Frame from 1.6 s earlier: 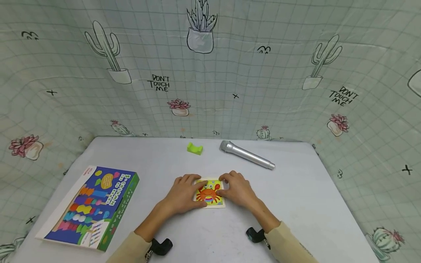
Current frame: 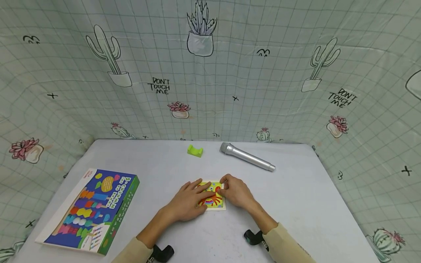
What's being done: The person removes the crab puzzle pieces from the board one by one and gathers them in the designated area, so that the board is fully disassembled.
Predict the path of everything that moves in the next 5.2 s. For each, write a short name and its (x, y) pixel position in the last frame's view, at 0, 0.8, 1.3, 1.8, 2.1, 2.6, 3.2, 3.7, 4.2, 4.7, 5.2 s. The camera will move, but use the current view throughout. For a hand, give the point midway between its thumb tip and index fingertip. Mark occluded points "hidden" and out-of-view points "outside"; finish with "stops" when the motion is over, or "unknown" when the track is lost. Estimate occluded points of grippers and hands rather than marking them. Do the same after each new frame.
yellow puzzle piece with red crab claw: (218, 188) (218, 188) (218, 188) (221, 184) (239, 182) (255, 181) stops
right hand: (221, 186) (220, 184) (221, 183) (225, 181) (243, 178) (258, 177) (259, 178) (258, 178) (258, 176) (237, 178) (219, 187)

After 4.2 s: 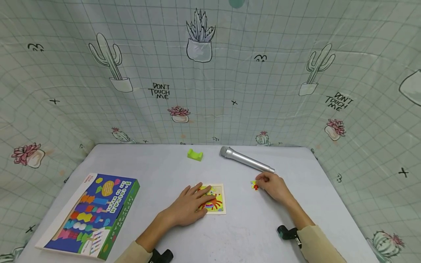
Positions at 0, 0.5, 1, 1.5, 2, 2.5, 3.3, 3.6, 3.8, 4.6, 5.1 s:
yellow puzzle piece with crab eyes: (212, 190) (212, 190) (212, 190) (212, 190) (212, 190) (210, 190) (208, 190) (214, 186) (220, 186) (242, 184) (244, 184)
right hand: (258, 179) (237, 181) (219, 190) (216, 191) (217, 189) (217, 190) (214, 188) (220, 187) (227, 184) (246, 182) (248, 182)

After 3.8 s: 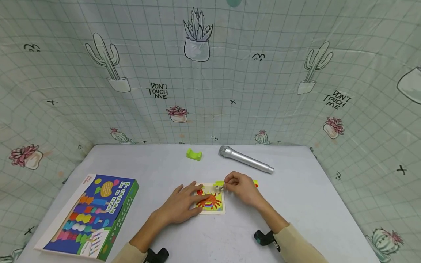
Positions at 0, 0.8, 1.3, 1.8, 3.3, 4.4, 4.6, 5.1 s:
yellow puzzle piece with crab eyes: (219, 186) (241, 183) stops
right hand: (226, 183) (245, 181) (247, 181) (248, 182) (240, 182) (207, 191) (207, 191) (208, 186)

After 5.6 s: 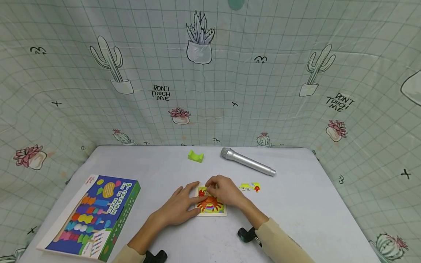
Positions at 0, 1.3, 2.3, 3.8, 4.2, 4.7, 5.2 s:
yellow puzzle piece with red crab claw: (202, 191) (232, 185) (234, 188) (234, 188) (234, 187) hidden hidden
right hand: (209, 188) (235, 180) (237, 183) (237, 183) (235, 182) (223, 195) (222, 199)

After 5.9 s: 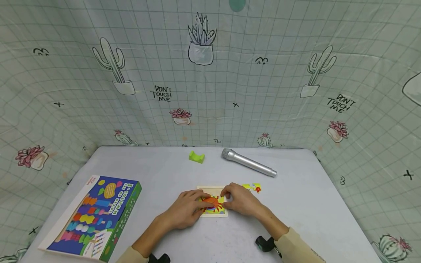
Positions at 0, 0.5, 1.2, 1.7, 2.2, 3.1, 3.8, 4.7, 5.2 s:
puzzle piece with crab legs: (221, 200) (221, 201) (219, 200) (226, 199) (251, 200) (259, 198) stops
right hand: (223, 200) (223, 200) (223, 197) (230, 194) (253, 195) (261, 193) (261, 193) (262, 193) (259, 191)

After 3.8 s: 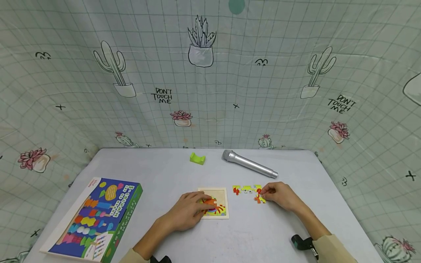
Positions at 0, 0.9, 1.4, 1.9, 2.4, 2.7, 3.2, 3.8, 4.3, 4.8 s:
right hand: (262, 195) (263, 195) (260, 192) (233, 194) (214, 197) stops

